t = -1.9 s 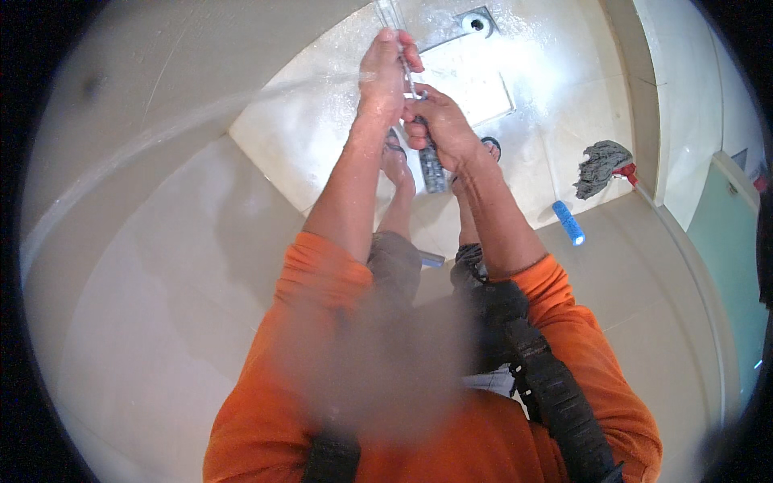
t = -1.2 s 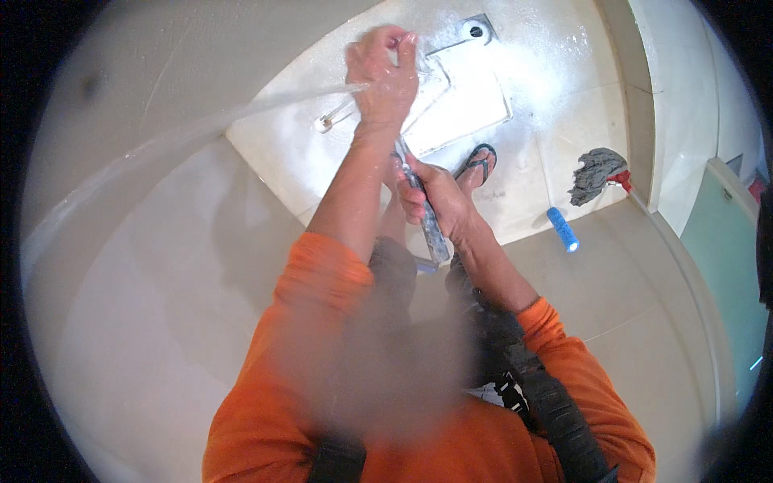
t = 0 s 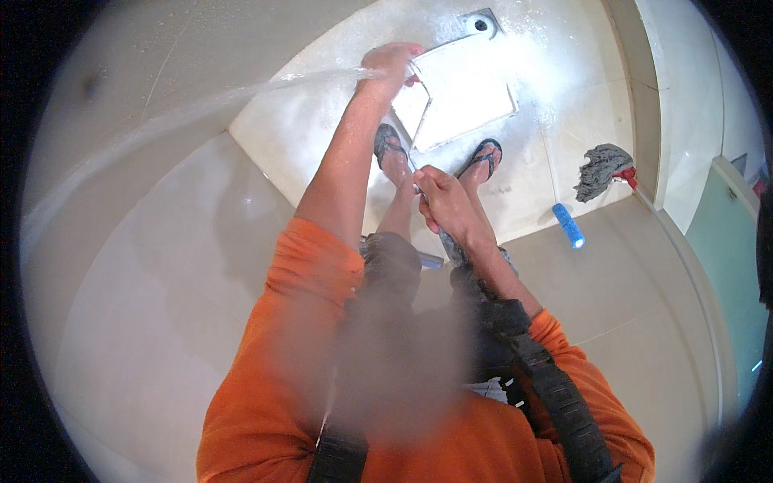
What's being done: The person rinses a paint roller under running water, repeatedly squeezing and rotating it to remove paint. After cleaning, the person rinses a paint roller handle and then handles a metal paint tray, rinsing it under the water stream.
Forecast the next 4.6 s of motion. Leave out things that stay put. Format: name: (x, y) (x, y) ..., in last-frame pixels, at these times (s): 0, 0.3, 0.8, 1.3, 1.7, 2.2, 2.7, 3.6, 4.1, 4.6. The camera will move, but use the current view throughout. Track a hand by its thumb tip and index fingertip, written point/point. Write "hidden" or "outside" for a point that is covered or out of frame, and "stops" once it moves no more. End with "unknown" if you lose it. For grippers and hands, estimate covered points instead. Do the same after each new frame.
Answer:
metal paint roller frame with gray handle: (413, 140) (410, 98) (389, 41) (425, 81) (418, 78) (423, 67) (425, 96) (414, 118) (423, 136) (490, 185)
left hand: (408, 45)/(419, 49) (418, 74)/(419, 66) (390, 123)/(377, 98) (396, 81)/(420, 70) (367, 83)/(383, 64) (375, 147)/(380, 131) (403, 66)/(387, 56) (377, 85)/(383, 70) (385, 85)/(378, 83) (407, 80)/(409, 85)
right hand: (417, 173)/(412, 188) (396, 96)/(386, 105) (396, 32)/(384, 41) (422, 64)/(407, 68) (419, 68)/(410, 65) (415, 63)/(409, 62) (428, 123)/(426, 114) (443, 133)/(445, 142) (454, 158)/(454, 139) (487, 213)/(489, 200)

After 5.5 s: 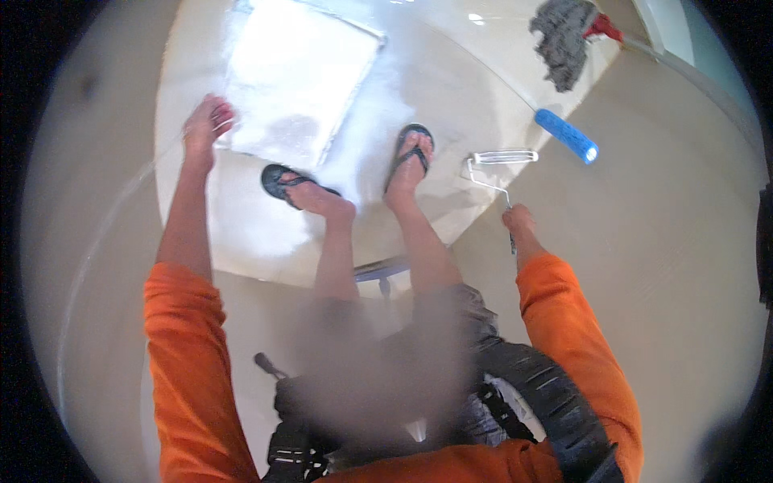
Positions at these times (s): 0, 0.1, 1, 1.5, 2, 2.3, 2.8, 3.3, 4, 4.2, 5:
metal paint roller frame with gray handle: (495, 184) (438, 234) stops
white paint-covered tray: (300, 80) (300, 80) (291, 86) (288, 90) (293, 88) (296, 81) (294, 84) (279, 97) (248, 128) (236, 133) (196, 136)
left hand: (210, 96)/(223, 100) (225, 90)/(236, 93) (259, 144)/(257, 148) (261, 149)/(258, 151) (267, 149)/(264, 149) (274, 151)/(270, 152) (275, 149)/(271, 146) (259, 162)/(258, 158) (214, 169)/(220, 170) (183, 146)/(192, 151) (153, 137)/(150, 117)
right hand: (507, 214)/(513, 211) (506, 207)/(514, 203) (357, 90)/(361, 84) (358, 87)/(364, 80) (364, 86)/(368, 76) (367, 88)/(370, 78) (370, 85)/(370, 75) (364, 87)/(371, 82) (340, 77)/(345, 92) (329, 75)/(325, 88) (296, 183)/(297, 161)

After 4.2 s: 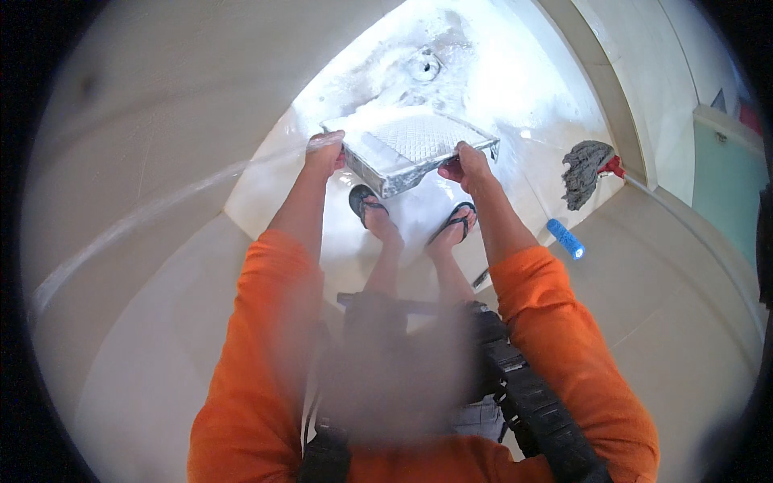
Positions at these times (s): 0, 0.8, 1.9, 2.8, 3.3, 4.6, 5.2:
white paint-covered tray: (408, 147) (418, 135) (436, 113) (427, 146) (427, 150) (398, 117) (416, 124)
left hand: (343, 131)/(341, 139) (344, 111)/(341, 98) (351, 128)/(354, 126) stops
right hand: (456, 147)/(448, 153) (430, 189)/(428, 181) (433, 171)/(431, 162) (460, 184)/(452, 186) (461, 170)/(452, 176) (396, 162)/(412, 159) (390, 161)/(419, 160)

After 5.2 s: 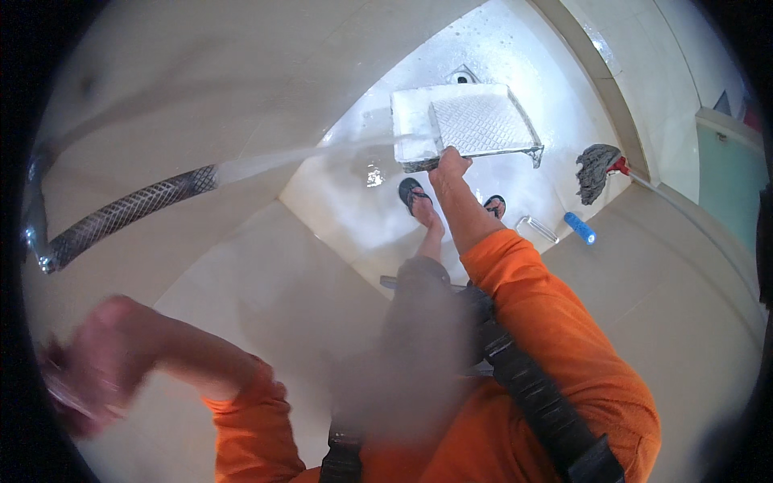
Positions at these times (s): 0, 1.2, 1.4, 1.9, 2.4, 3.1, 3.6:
white paint-covered tray: (464, 123) (467, 111) (465, 108) (469, 110) (478, 137) (491, 138) (493, 128)
right hand: (445, 149)/(464, 151) (461, 143)/(457, 138) (462, 139)/(456, 136) (460, 144)/(456, 142) (467, 158)/(475, 158) (471, 170)/(484, 168) (465, 174)/(484, 162)

